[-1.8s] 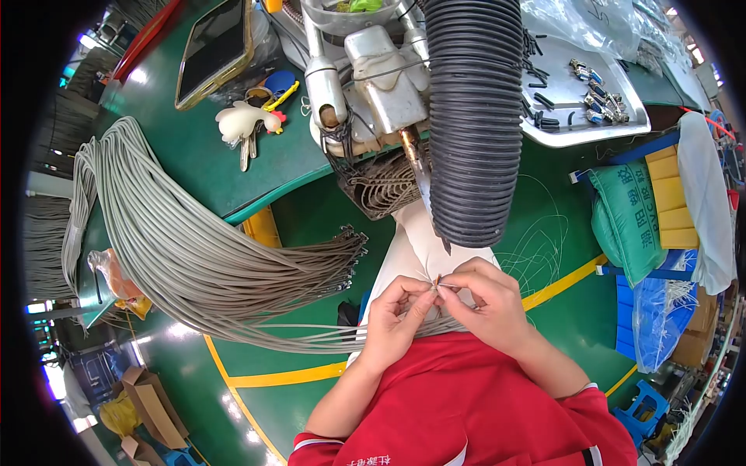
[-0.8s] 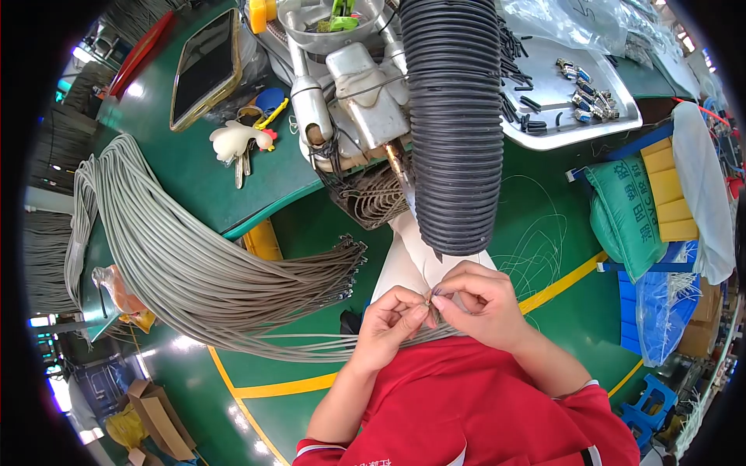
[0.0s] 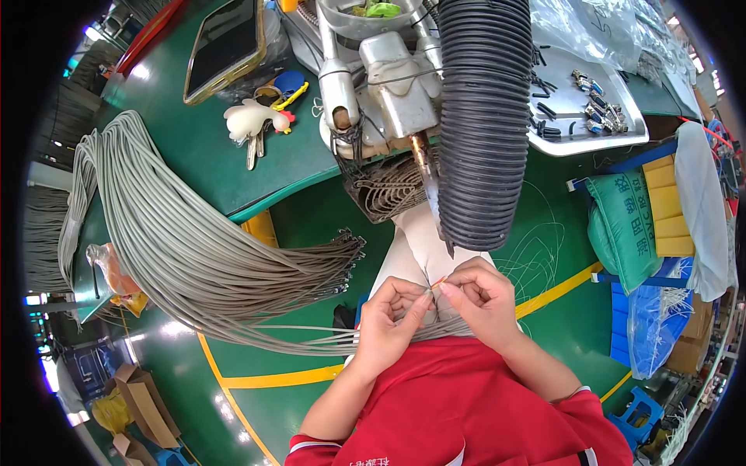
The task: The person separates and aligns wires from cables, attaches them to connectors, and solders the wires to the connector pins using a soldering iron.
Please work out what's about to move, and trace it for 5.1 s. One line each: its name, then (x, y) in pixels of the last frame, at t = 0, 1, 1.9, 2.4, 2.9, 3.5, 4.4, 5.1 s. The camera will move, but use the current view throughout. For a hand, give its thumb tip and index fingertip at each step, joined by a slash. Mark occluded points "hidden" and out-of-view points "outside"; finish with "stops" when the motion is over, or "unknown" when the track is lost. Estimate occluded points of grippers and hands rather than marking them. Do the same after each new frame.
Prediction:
blue and silver connector: hidden hidden hidden hidden hidden (596, 125) (463, 291) (451, 293)
left hand: (427, 299)/(421, 295) (426, 296)/(418, 287) (420, 297)/(418, 297) (424, 300)/(424, 297) (428, 298)/(422, 295) (393, 286)/(386, 283) (436, 306)/(438, 302) (433, 308)/(439, 303)
right hand: (445, 292)/(447, 281) (438, 287)/(443, 280) (480, 257)/(479, 250) (441, 297)/(441, 292) (442, 295)/(443, 296) (612, 121)/(618, 118) (466, 295)/(457, 281) (458, 292)/(446, 283)

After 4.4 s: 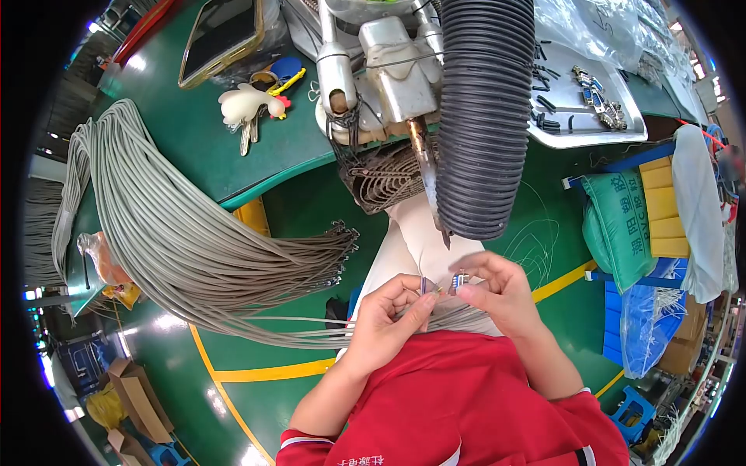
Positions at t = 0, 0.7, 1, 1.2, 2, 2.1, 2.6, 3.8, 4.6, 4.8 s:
blue and silver connector: (458, 283) (446, 285) (446, 285) (445, 285) stops
right hand: (461, 287)/(453, 273) (453, 283)/(441, 275) (453, 285)/(443, 275) (453, 288)/(444, 276) (449, 288)/(440, 273) (447, 289)/(438, 273) (446, 289)/(437, 273) (448, 288)/(439, 274) (450, 284)/(440, 272) unknown

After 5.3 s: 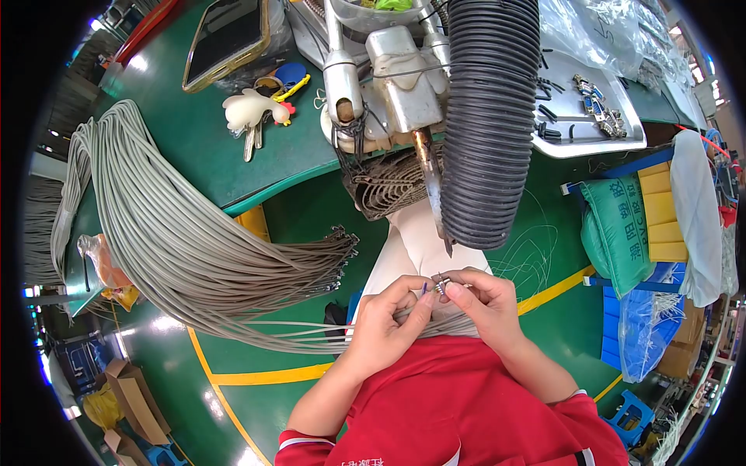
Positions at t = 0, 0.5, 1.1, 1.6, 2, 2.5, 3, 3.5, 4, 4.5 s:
blue and silver connector: (442, 287) (443, 277) (451, 263) (458, 259) (457, 257) (456, 255) (454, 253) (451, 251) (451, 266) (444, 314)
left hand: (427, 297)/(428, 292) (426, 290)/(429, 285) (436, 275)/(438, 268) (445, 272)/(444, 267) (444, 269)/(446, 265) (442, 265)/(444, 261) (440, 261)/(442, 257) (438, 258)/(441, 254) (438, 281)/(440, 272) (432, 301)/(434, 293)
right hand: (450, 290)/(440, 277) (553, 247)/(534, 244) (468, 284)/(482, 281) (474, 282)/(488, 281) (471, 281)/(486, 279) (465, 275)/(480, 272) (461, 270)/(475, 267) (459, 267)/(473, 263) (461, 285)/(473, 283) (450, 314)/(450, 300)

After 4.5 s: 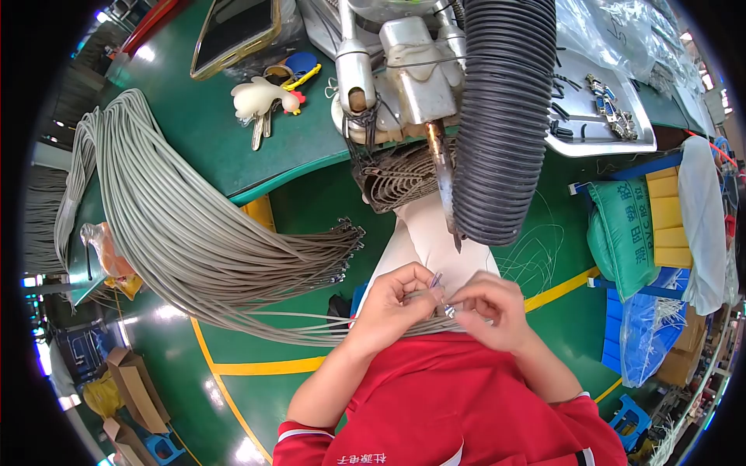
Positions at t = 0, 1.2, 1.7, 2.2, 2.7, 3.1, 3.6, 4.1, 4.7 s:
blue and silver connector: (449, 310) hidden (426, 277) (440, 286) (456, 296) (452, 295) (456, 291) (448, 285) (448, 282)
right hand: (455, 310)/(455, 295) (448, 285)/(451, 280) (445, 284)/(448, 281) (451, 284)/(453, 275) (455, 284)/(455, 282) (454, 282)/(453, 282) (463, 296)/(454, 302) (458, 288)/(444, 274) (459, 283)/(445, 269)

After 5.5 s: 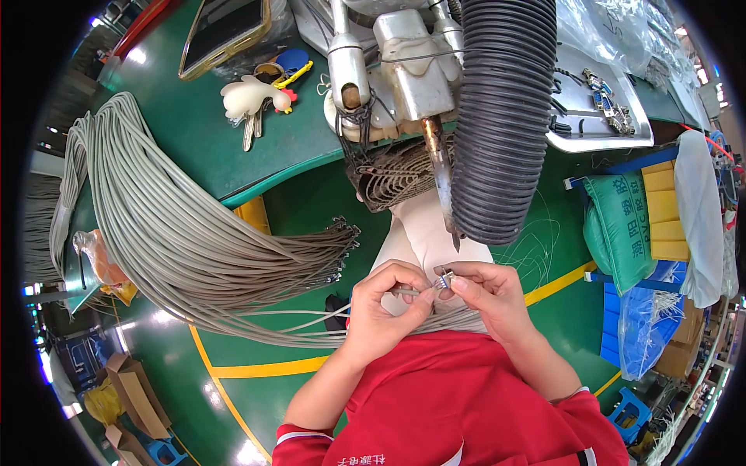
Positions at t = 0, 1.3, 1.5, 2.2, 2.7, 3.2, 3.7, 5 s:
gray cable with stripped wires: (315, 320) (317, 319) (319, 317) (325, 306) stops
blue and silver connector: (444, 281) (454, 262) (458, 260) (466, 253) (466, 250) stops
thin solder wire: (534, 245) (539, 235) stops
left hand: (430, 296)/(423, 289) (439, 280)/(430, 276) (443, 279)/(435, 276) (455, 267)/(444, 264) (453, 267)/(443, 261) (452, 265)/(442, 259) (448, 261)/(438, 253) (453, 266)/(442, 261)
right hand: (456, 283)/(442, 268) (527, 262)/(517, 253) (484, 280)/(486, 275) (476, 274)/(492, 275) (472, 274)/(489, 273) (470, 270)/(487, 268) (466, 264)/(483, 264) (475, 266)/(483, 261)

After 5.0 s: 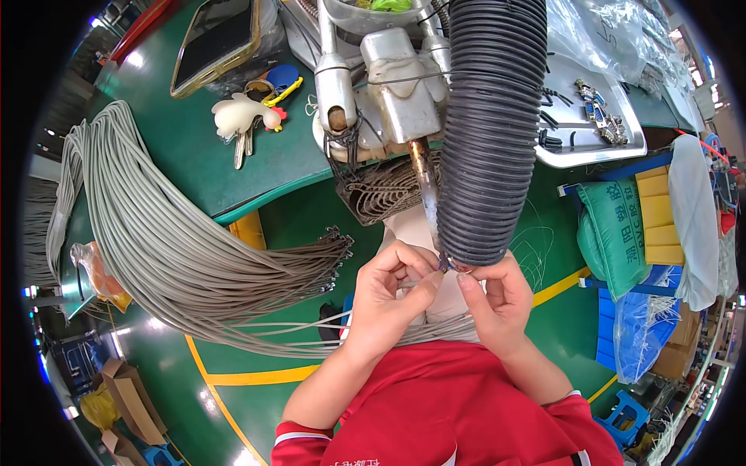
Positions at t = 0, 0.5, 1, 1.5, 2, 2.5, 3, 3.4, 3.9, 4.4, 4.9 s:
blue and silver connector: (446, 264) (444, 277) (457, 281) (452, 287) (448, 300) (448, 301) (450, 300) (451, 304) (448, 301) (447, 294) (441, 287)
black heat-shrink sleeve: hidden hidden hidden hidden (548, 106) (553, 105) (466, 278) (447, 296) (434, 301) (423, 301) (416, 292)
left hand: (439, 282)/(428, 277) (433, 293)/(422, 289) (432, 310)/(434, 293) (429, 309)/(431, 284) (425, 310)/(425, 301) (427, 306)/(426, 299) (426, 307)/(426, 298) (428, 310)/(426, 301) (425, 314)/(424, 297) (427, 310)/(419, 297) (423, 303)/(412, 296)
right hand: (462, 281)/(469, 277) (455, 298)/(463, 296) (476, 298)/(487, 284) (510, 264)/(517, 265) (563, 113)/(564, 105) (564, 110)/(564, 97) (483, 281)/(487, 272) (459, 297)/(464, 286) (456, 309)/(452, 292) (452, 290)/(441, 283) (449, 296)/(442, 277)

